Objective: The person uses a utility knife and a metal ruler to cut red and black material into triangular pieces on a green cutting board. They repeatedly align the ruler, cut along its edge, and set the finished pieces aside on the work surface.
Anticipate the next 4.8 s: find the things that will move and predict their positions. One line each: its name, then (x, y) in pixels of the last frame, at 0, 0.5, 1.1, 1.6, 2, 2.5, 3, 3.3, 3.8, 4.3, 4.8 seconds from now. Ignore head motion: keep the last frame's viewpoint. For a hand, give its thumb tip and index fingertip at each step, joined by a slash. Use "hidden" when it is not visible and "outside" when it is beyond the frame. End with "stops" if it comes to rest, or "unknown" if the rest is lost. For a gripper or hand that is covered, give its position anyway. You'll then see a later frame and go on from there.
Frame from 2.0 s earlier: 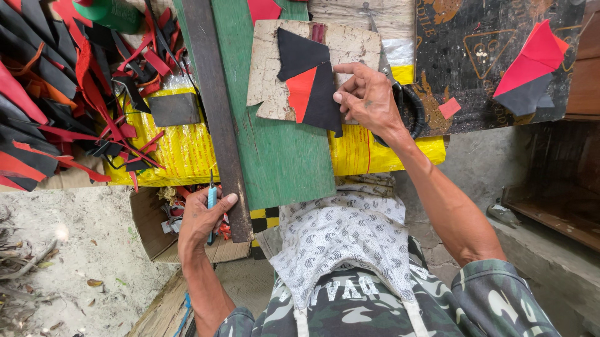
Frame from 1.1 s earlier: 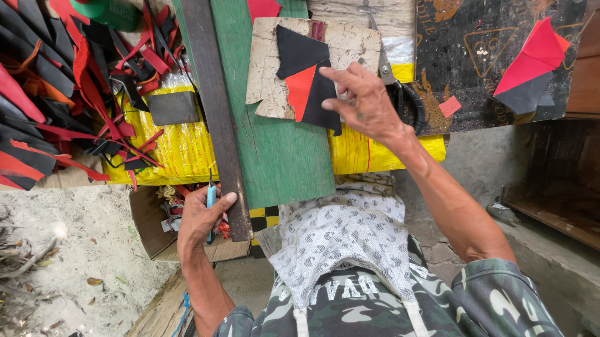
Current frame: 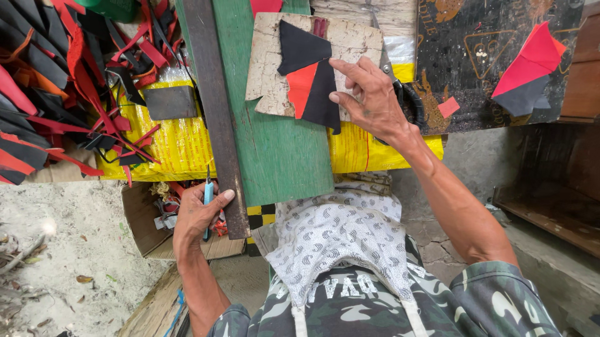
right hand: (333, 101)/(330, 62) (318, 117)/(317, 64) (318, 115)/(317, 66) (317, 103)/(335, 41) (331, 85)/(332, 50) (332, 85)/(333, 52) (319, 104)/(322, 63) (307, 119)/(308, 65) (380, 69)/(384, 40) (373, 44)/(378, 10) (375, 32)/(372, 15)

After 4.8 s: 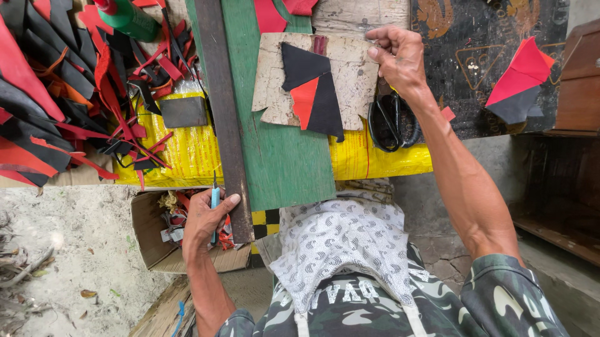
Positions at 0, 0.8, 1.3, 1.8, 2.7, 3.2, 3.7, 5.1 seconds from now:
black and orange patchwork piece: (312, 91) (312, 91) (309, 75) (312, 75) (340, 72) (328, 81) (325, 81) (321, 83)
worn beige cardboard sheet: (316, 81) (316, 66) stops
right hand: (372, 50)/(369, 36) (342, 80)/(352, 54) (325, 91)/(349, 48) (334, 78)/(343, 65) (341, 86)/(369, 45) (342, 70)/(343, 41) (348, 68)/(354, 34) (347, 68)/(352, 45)

